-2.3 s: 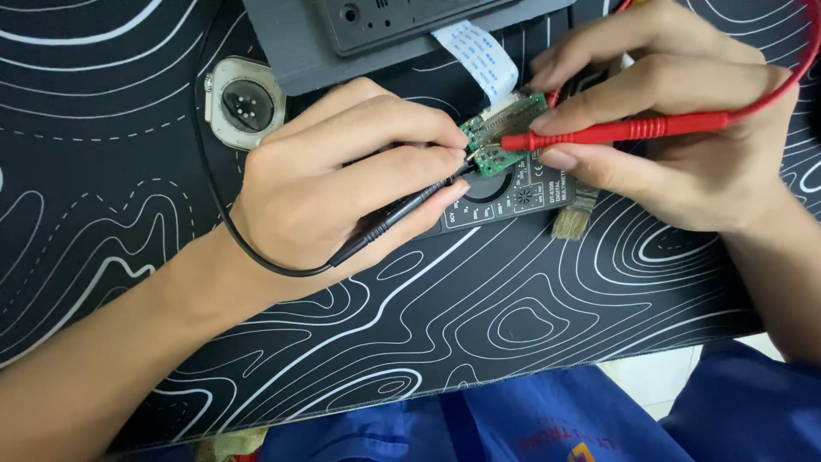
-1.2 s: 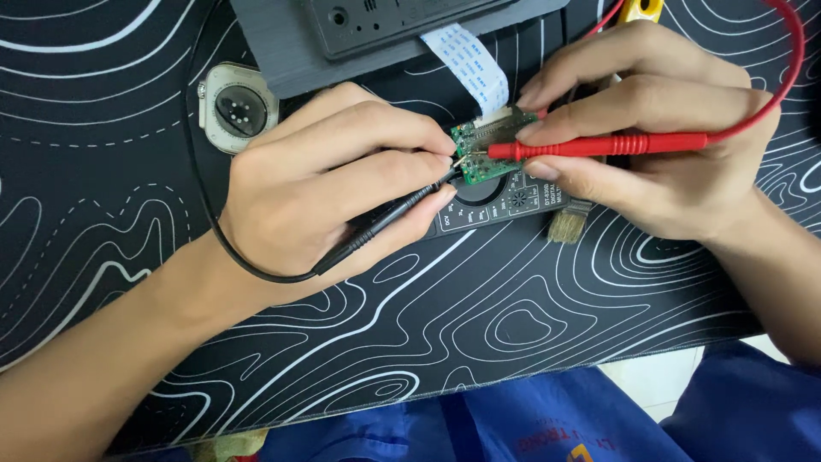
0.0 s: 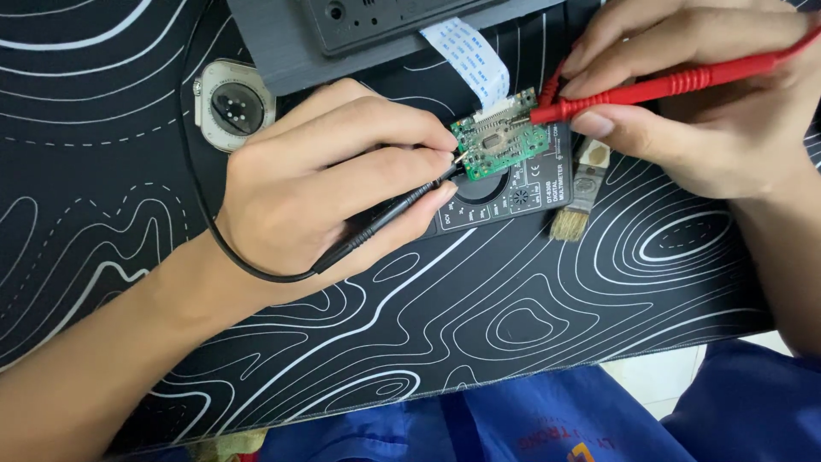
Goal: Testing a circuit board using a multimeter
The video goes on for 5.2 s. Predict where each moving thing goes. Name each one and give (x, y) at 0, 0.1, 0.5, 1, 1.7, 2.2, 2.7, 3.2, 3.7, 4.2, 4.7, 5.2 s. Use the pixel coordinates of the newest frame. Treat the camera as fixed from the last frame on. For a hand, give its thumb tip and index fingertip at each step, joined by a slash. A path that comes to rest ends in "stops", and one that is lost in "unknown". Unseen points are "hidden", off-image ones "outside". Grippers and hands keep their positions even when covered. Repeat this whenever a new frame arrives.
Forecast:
red multimeter probe: (652, 89) (664, 83) (668, 82) (647, 94) (657, 91) (662, 88) (671, 75) (647, 80) (675, 54) (649, 75) (638, 117) (629, 121)
right hand: (568, 109)/(575, 79) (579, 96)/(587, 73) (584, 100)/(583, 80) (558, 122)/(577, 85) (568, 108)/(580, 83) (571, 108)/(581, 86) (589, 94)/(592, 70) (566, 98)/(568, 82) (597, 68)/(580, 71) (572, 90)/(572, 85) (558, 132)/(567, 105) (554, 135)/(563, 111)

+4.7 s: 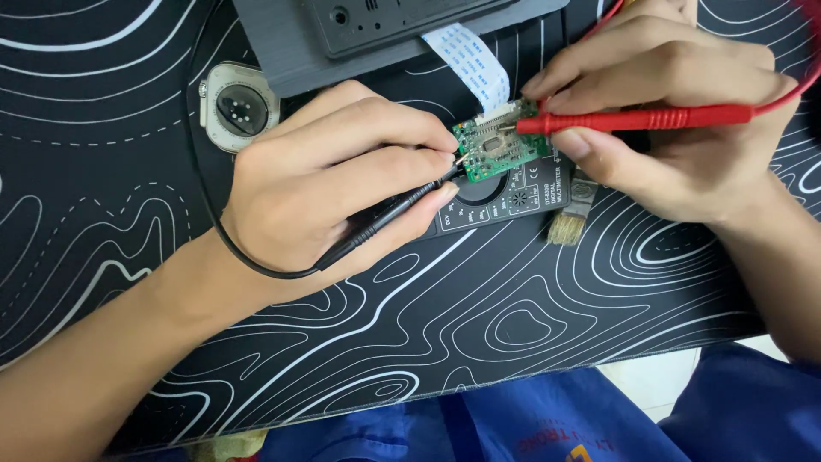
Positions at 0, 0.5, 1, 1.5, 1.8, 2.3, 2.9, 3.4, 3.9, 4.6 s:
red multimeter probe: (632, 121) (624, 125) (602, 133) (625, 119) (628, 112) (612, 118) (611, 117) (625, 105) stops
right hand: (555, 134)/(564, 109) (551, 137)/(560, 114) (528, 146)/(540, 127) (546, 130)/(556, 111) (547, 122)/(554, 105) (533, 133)/(544, 119) (536, 133)/(543, 114) (543, 126)/(553, 101) (546, 117)/(550, 104) (549, 111)/(552, 109)

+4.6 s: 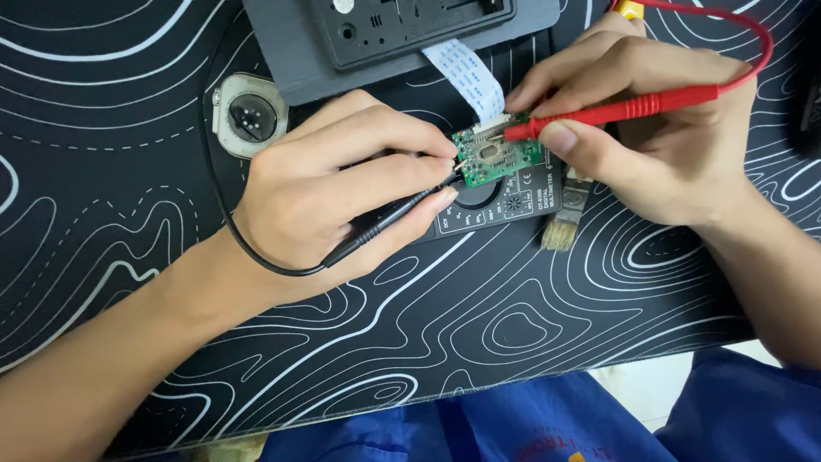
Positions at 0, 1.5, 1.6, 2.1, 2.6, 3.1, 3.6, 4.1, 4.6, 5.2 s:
red multimeter probe: (611, 113) (614, 116) (613, 114) (616, 116) (619, 120) (620, 121) (598, 172) (596, 179) (603, 163) (606, 151)
right hand: (541, 121)/(544, 119) (537, 133)/(542, 121) (540, 126)/(540, 111) (542, 132)/(545, 116) (543, 132)/(553, 125) (542, 133)/(550, 119) (528, 168)/(533, 144) (524, 163)/(533, 150) (521, 155)/(526, 135) (516, 151)/(511, 132)

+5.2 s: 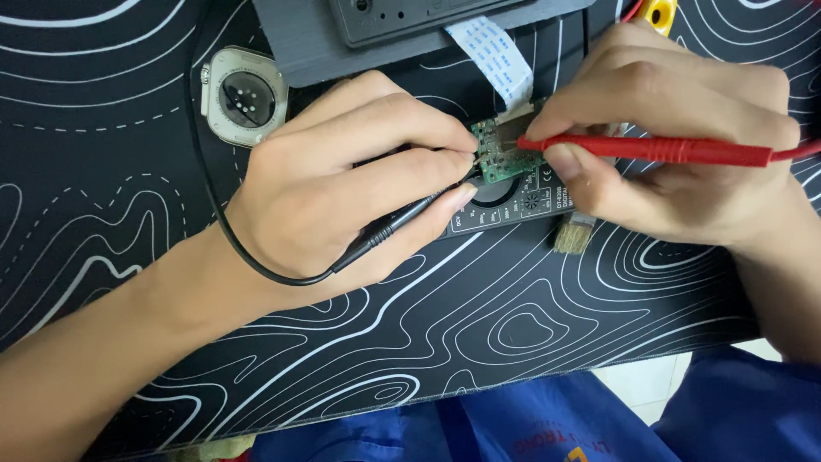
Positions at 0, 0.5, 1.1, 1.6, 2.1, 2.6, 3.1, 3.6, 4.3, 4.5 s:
red multimeter probe: (641, 149) (644, 136) (644, 140) (642, 133) (640, 120) (642, 134) (644, 118) (646, 121) (649, 118) (649, 110)
right hand: (541, 146)/(535, 124) (545, 135)/(539, 118) (541, 140)/(535, 119) (541, 135)/(536, 117) (542, 125)/(534, 107) (551, 129)/(540, 115) (552, 115)/(538, 110) (556, 120)/(545, 107) (560, 117)/(547, 105) (558, 105)/(547, 98)

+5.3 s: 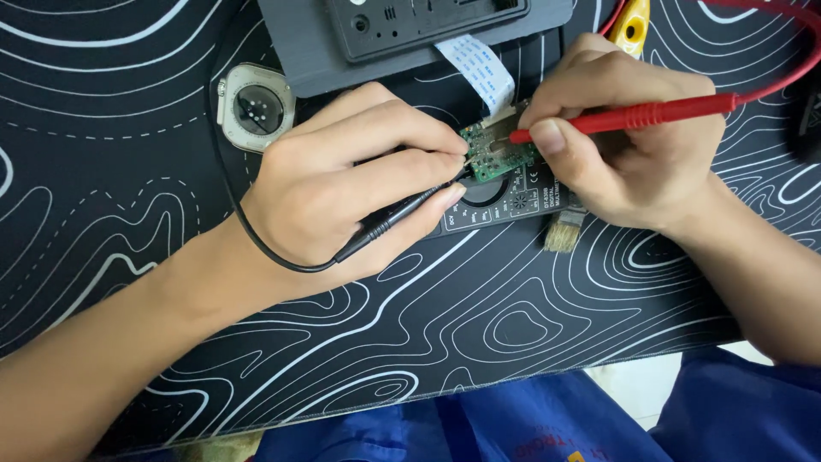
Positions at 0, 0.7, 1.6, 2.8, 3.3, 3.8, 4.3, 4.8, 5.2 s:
red multimeter probe: (622, 119) (621, 120) (625, 122) (618, 129) (621, 129) (631, 128) (616, 139) (605, 144) (613, 141)
right hand: (539, 121)/(532, 110) (539, 119)/(531, 112) (549, 114)/(540, 114) (542, 117)/(537, 113) (547, 118)/(539, 121) (556, 114)/(547, 117) (541, 129)/(532, 124) (532, 132)/(523, 130) (541, 131)/(529, 126)

